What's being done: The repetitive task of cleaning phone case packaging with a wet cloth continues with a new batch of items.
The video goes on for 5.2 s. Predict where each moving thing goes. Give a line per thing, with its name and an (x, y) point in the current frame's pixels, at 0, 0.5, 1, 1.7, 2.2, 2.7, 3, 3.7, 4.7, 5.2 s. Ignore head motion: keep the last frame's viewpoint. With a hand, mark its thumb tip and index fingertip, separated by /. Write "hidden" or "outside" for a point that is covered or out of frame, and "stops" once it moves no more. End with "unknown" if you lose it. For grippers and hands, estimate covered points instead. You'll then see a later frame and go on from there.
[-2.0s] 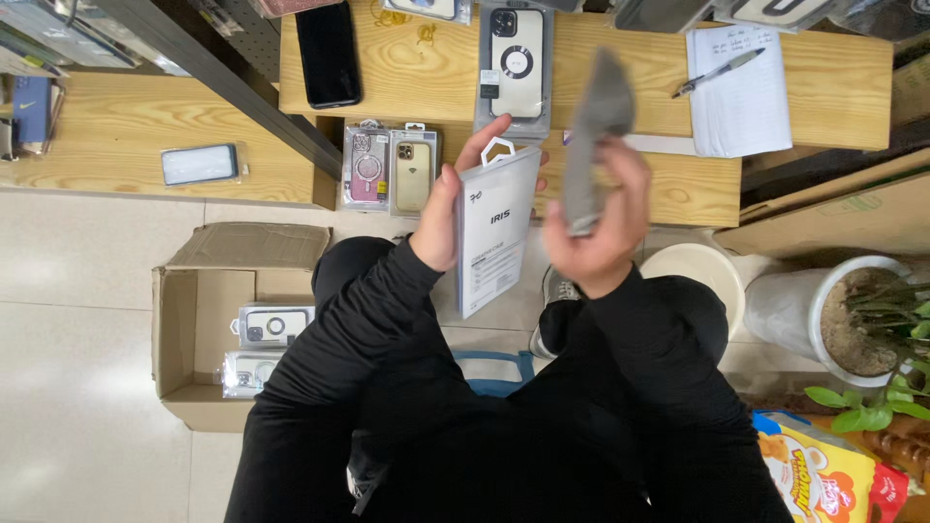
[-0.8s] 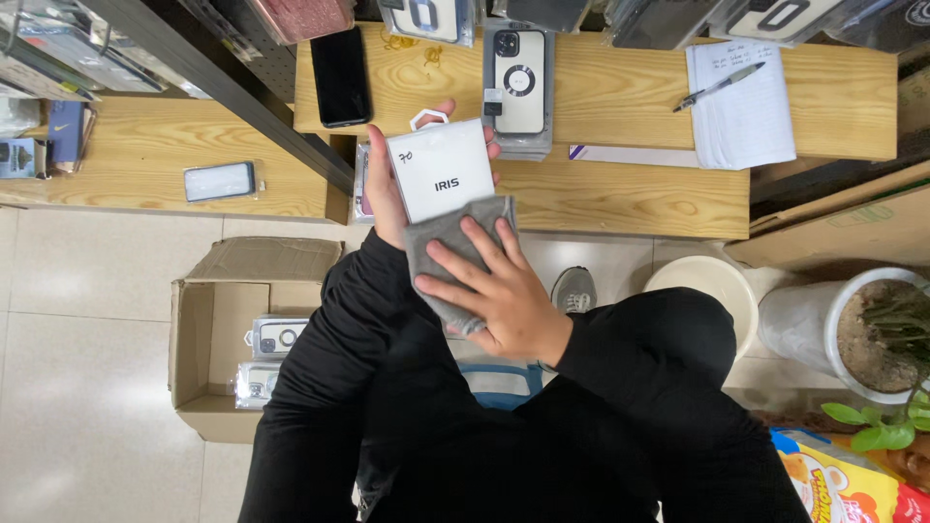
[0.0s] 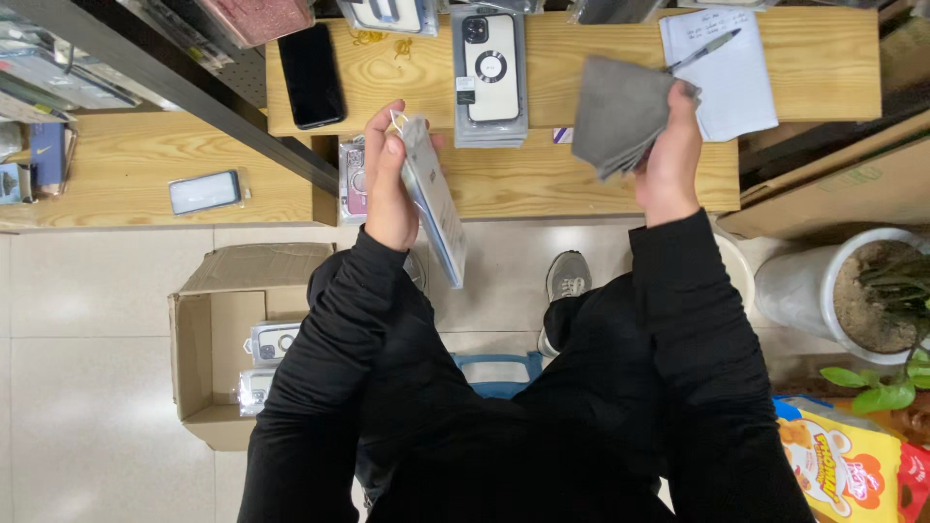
white IRIS phone case package: (433, 200) (440, 214) (437, 236) (477, 154) (494, 59) (491, 72) (489, 103) (499, 90) (522, 109) (541, 115)
gray cleaning cloth: (622, 113) (594, 95) (583, 76) stops
stack of packaged phone cases: (490, 77) (490, 77) (490, 77) (490, 77) (490, 77) (490, 85) (490, 115) (494, 59) (523, 77) (545, 79)
left hand: (395, 148)/(400, 115) (389, 165)/(415, 121) (352, 163)/(462, 128) (454, 85)/(420, 73) (483, 98)/(456, 63) (480, 103)/(467, 79) (487, 126)/(473, 125) (486, 114)/(462, 26) (487, 156)/(469, 61) (435, 66)/(420, 41)
right hand: (686, 93)/(651, 90) (614, 110)/(614, 118) (557, 160)/(543, 147) (499, 203)/(506, 167) (525, 79)/(536, 61) (513, 94)/(523, 64) (502, 137)/(522, 107) (493, 118)/(486, 98) (521, 141)/(550, 72) (542, 143)/(577, 66)

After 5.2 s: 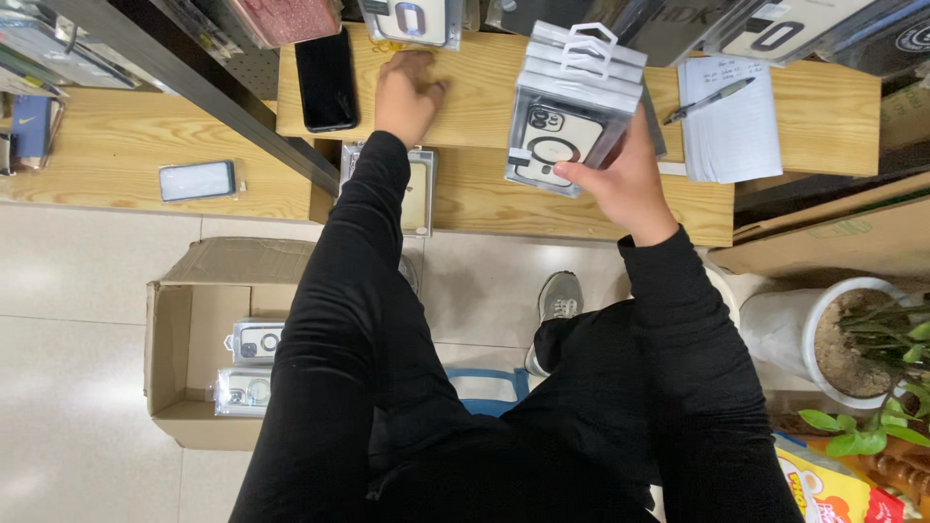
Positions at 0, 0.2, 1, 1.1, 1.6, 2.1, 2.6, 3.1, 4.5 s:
white IRIS phone case package: (559, 142) (577, 125) (604, 125) (602, 124) (593, 131) (600, 129) (604, 141) (537, 121) (526, 120)
stack of packaged phone cases: (573, 110) (587, 108) (576, 117) (576, 116) (569, 120) (572, 122) (576, 125) (548, 94) (534, 93)
left hand: (454, 79)/(441, 52) (446, 94)/(463, 82) (518, 142)/(508, 130) (500, 143)/(498, 119) (521, 167)/(511, 148) (486, 130)/(474, 103) (506, 123)/(489, 64) (502, 146)/(484, 42) (519, 131)/(523, 17)
right hand: (558, 170)/(600, 98) (569, 164)/(598, 105) (590, 165)/(579, 119) (591, 166)/(582, 129) (578, 173)/(570, 127) (586, 169)/(575, 141) (588, 181)/(578, 138) (527, 145)/(560, 95) (521, 152)/(542, 96)

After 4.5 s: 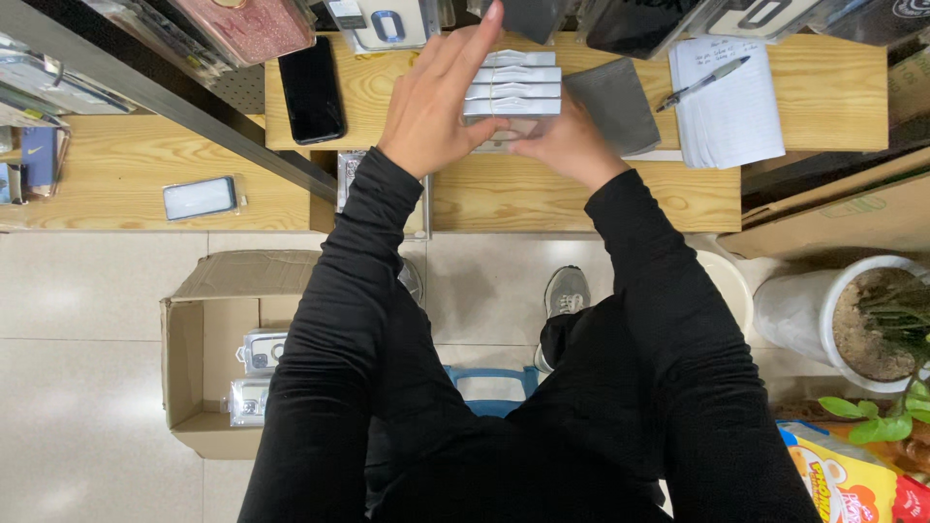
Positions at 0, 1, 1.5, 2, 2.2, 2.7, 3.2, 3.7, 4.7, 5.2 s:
white IRIS phone case package: (511, 119) (522, 122) (522, 122) (517, 116) (518, 118) (520, 116) (502, 116) (499, 117) (491, 154) (517, 110)
stack of packaged phone cases: (511, 93) (518, 96) (520, 97) (514, 89) (516, 92) (516, 86) (499, 89) (498, 87) (490, 139) (512, 78)
yellow rubber band: (493, 99) (550, 90) (579, 85) hidden hidden hidden hidden hidden hidden hidden
left hand: (504, 131)/(494, 17) (518, 141)/(512, 35) (512, 140)/(511, 43) (507, 129)/(492, 28) (507, 134)/(496, 36) (510, 136)/(459, 36) (496, 120)/(457, 41) (447, 112)/(459, 48) (434, 97)/(465, 84) (472, 116)/(463, 39)
right hand: (510, 151)/(529, 93) (552, 87)/(550, 93) (603, 72)/(598, 72) (609, 71)/(611, 74) (611, 57)/(610, 63) (553, 93)/(552, 104) (563, 95)/(521, 71) (560, 89)/(531, 61) (544, 125)/(523, 113) (575, 97)/(566, 80)

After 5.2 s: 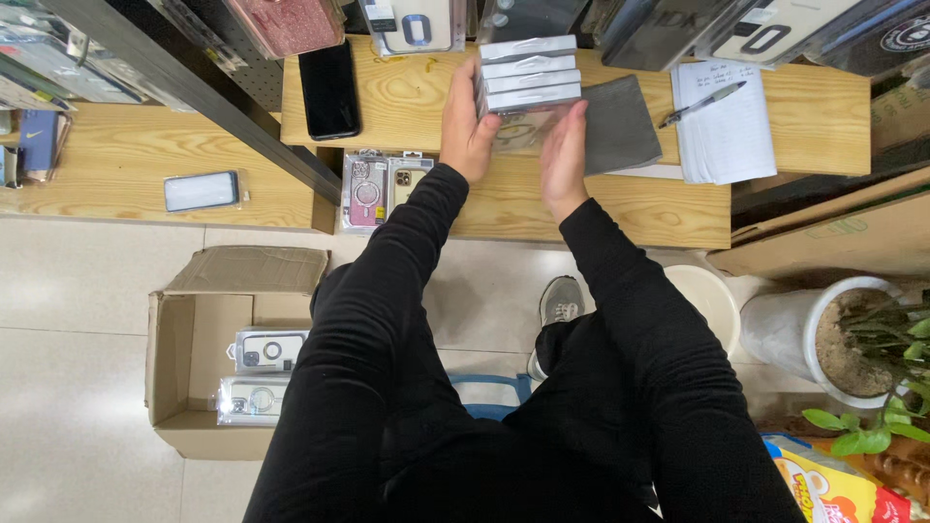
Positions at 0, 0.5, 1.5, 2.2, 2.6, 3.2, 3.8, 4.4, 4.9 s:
white IRIS phone case package: (532, 118) (523, 117) (506, 147) (502, 104) stops
stack of packaged phone cases: (529, 87) (522, 90) (506, 144) (502, 113) stops
white lined notebook: (724, 122) (724, 122) (724, 122) (724, 122) (724, 122) (724, 122) (713, 119) (626, 213) (543, 199)
black and clear pen: (703, 103) (703, 103) (703, 103) (703, 103) (703, 103) (700, 122) (770, 159) (721, 294) (637, 210)
left hand: (497, 118)/(488, 47) (504, 131)/(465, 47) (491, 86)/(488, 105) (524, 167)/(466, 67) (490, 193)/(476, 85) (493, 196)/(469, 91) (506, 258)/(490, 200) (576, 259)/(557, 238) (511, 232)/(510, 214)
right hand: (589, 108)/(577, 94) (589, 106)/(580, 94) (554, 108)/(547, 118) (541, 138)/(556, 111) (666, 115)/(686, 107) (669, 142)/(678, 140) (754, 148)/(791, 159) (683, 280)/(719, 277) (587, 205)/(614, 184)

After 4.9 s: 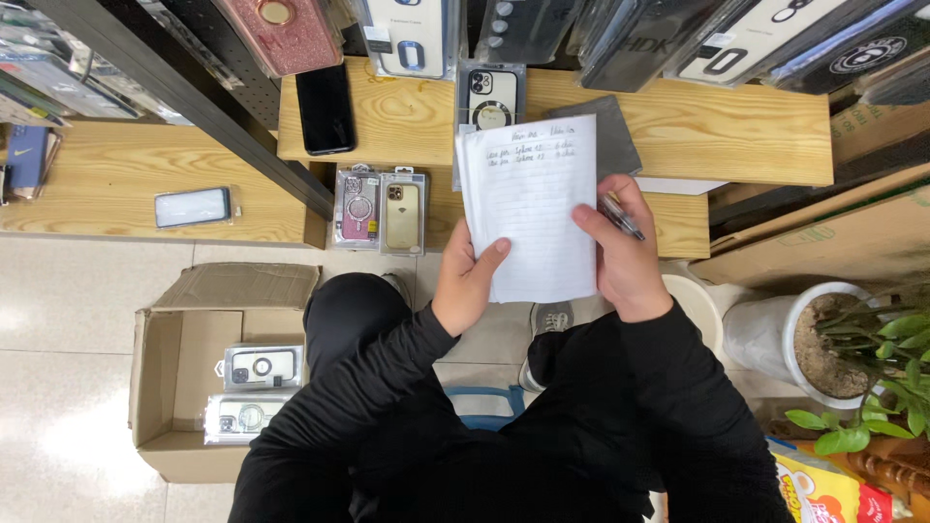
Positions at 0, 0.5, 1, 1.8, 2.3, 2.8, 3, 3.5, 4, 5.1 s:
white lined notebook: (532, 209) (513, 239) (540, 268) (556, 283) stops
black and clear pen: (620, 218) (621, 190) (621, 205) (590, 301) (581, 297) (582, 299) (582, 299) (586, 300) stops
left hand: (503, 240)/(501, 224) (502, 243)/(462, 176) (530, 273)/(501, 194) (543, 294)/(517, 216) (543, 297)/(523, 221) stops
right hand: (574, 214)/(598, 195) (579, 217)/(613, 193) (535, 269)/(601, 232) (544, 275)/(554, 272) (540, 267)/(547, 273) (539, 267)/(549, 281) (541, 266)/(550, 282) (542, 264)/(553, 285) (548, 262)/(559, 285) (552, 259)/(561, 285)

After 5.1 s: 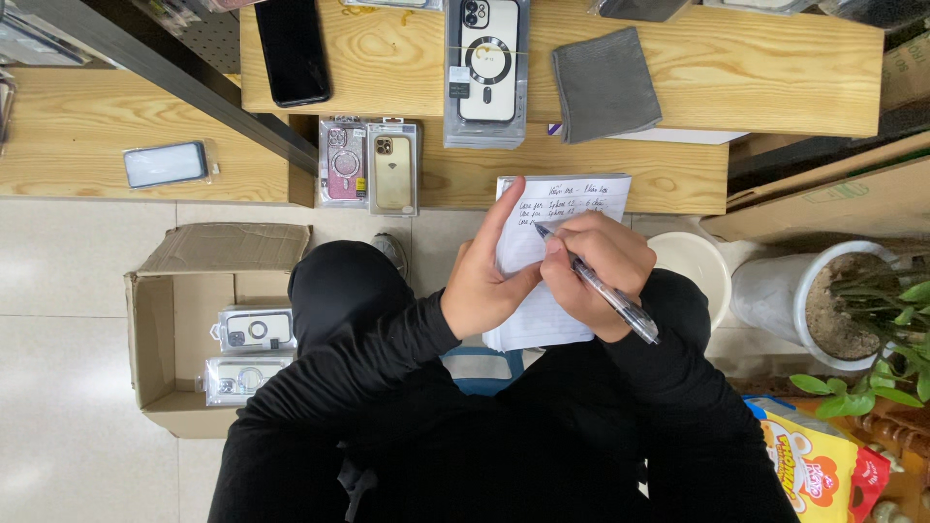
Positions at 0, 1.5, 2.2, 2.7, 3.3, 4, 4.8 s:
black and clear pen: (596, 282) (618, 274) (614, 277) (616, 278) (619, 279) (623, 283) (627, 278)
right hand: (554, 235)/(563, 263) (570, 229)/(575, 247) (565, 230)/(574, 256) (569, 232)/(580, 260) (575, 230)/(581, 259) (579, 231)/(585, 262) (586, 227)/(594, 258)

